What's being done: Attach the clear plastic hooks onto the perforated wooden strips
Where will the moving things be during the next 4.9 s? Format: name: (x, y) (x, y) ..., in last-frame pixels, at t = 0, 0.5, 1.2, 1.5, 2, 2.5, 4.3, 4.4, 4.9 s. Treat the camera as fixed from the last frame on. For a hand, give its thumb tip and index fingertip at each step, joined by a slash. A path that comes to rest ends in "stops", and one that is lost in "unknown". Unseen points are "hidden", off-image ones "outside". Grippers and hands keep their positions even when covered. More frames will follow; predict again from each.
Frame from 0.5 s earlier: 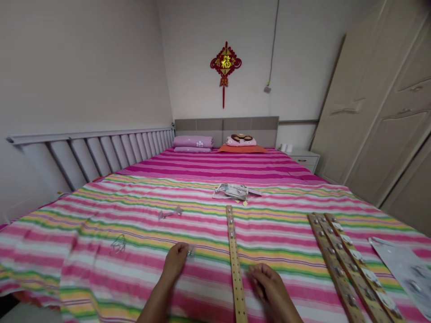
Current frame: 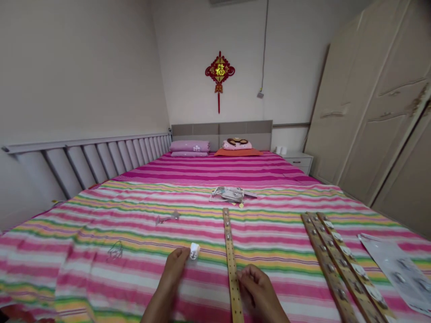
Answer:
clear plastic hook: (194, 253) (224, 263) (247, 302) (240, 290) (233, 258) (231, 253) stops
left hand: (191, 248)/(188, 256) (223, 257)/(220, 255) (250, 294)/(252, 296) (243, 281)/(250, 288) (231, 253)/(228, 254) (227, 247)/(226, 248) unknown
right hand: (238, 268)/(245, 281) (244, 263)/(244, 269) (252, 285)/(253, 292) (245, 269)/(249, 278) (236, 247)/(240, 253) (234, 243)/(237, 246) (233, 240)/(239, 250) stops

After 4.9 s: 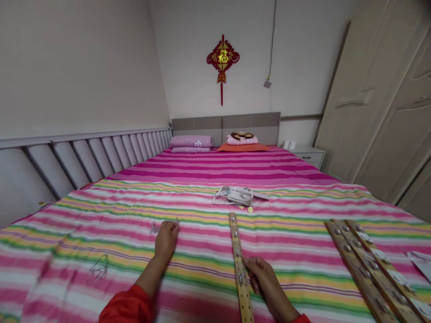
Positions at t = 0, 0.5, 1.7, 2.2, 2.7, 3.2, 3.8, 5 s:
clear plastic hook: (176, 223) (187, 250) (223, 279) (241, 286) (251, 301) outside outside (247, 312)
clear plastic hook: hidden hidden (199, 272) (200, 275) (206, 279) stops
left hand: (177, 225)/(177, 228) (183, 245)/(181, 244) (197, 262)/(195, 266) (204, 268)/(201, 264) (201, 267)/(202, 259) outside outside (240, 304)/(241, 300)
right hand: (244, 255)/(251, 270) (247, 254)/(255, 270) (222, 270)/(228, 275) (242, 284)/(237, 267) (246, 291)/(245, 270) outside/(252, 299) outside (254, 312)/(257, 321)

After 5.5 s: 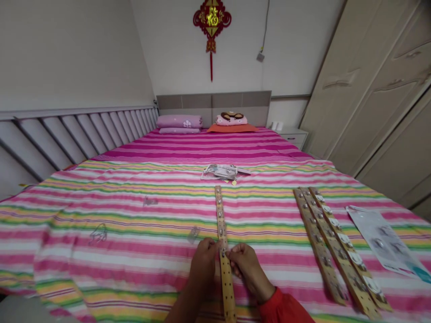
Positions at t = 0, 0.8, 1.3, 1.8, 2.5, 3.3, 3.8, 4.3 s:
clear plastic hook: (194, 234) (192, 236) (193, 233) (215, 265) (233, 302) (228, 279) stops
left hand: (218, 245)/(221, 245) (188, 238)/(189, 231) (191, 235)/(190, 238) (204, 269)/(213, 274) (216, 302)/(229, 313) (207, 268)/(220, 263) (212, 276)/(226, 263) (213, 273)/(225, 264)
right hand: (227, 250)/(235, 251) (232, 253)/(237, 257) (234, 253)/(239, 258) (235, 261)/(236, 264) (240, 292)/(235, 292) (232, 275)/(240, 286) (231, 267)/(237, 276) (231, 266)/(237, 277)

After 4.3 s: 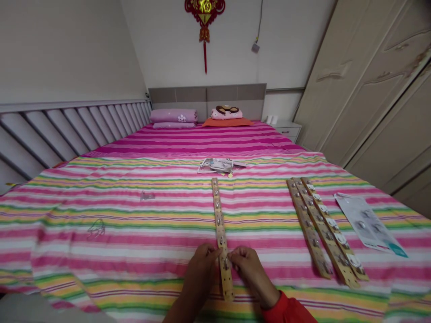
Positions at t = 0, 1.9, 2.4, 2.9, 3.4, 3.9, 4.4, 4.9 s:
clear plastic hook: (226, 263) (221, 246) stops
clear plastic hook: (150, 196) (147, 196) (151, 195) (202, 245) outside outside (225, 284) (224, 275)
left hand: (212, 260)/(223, 251) (146, 198)/(146, 206) (150, 194)/(146, 203) (192, 254)/(196, 253) outside outside (211, 268)/(212, 266) (219, 255)/(218, 266)

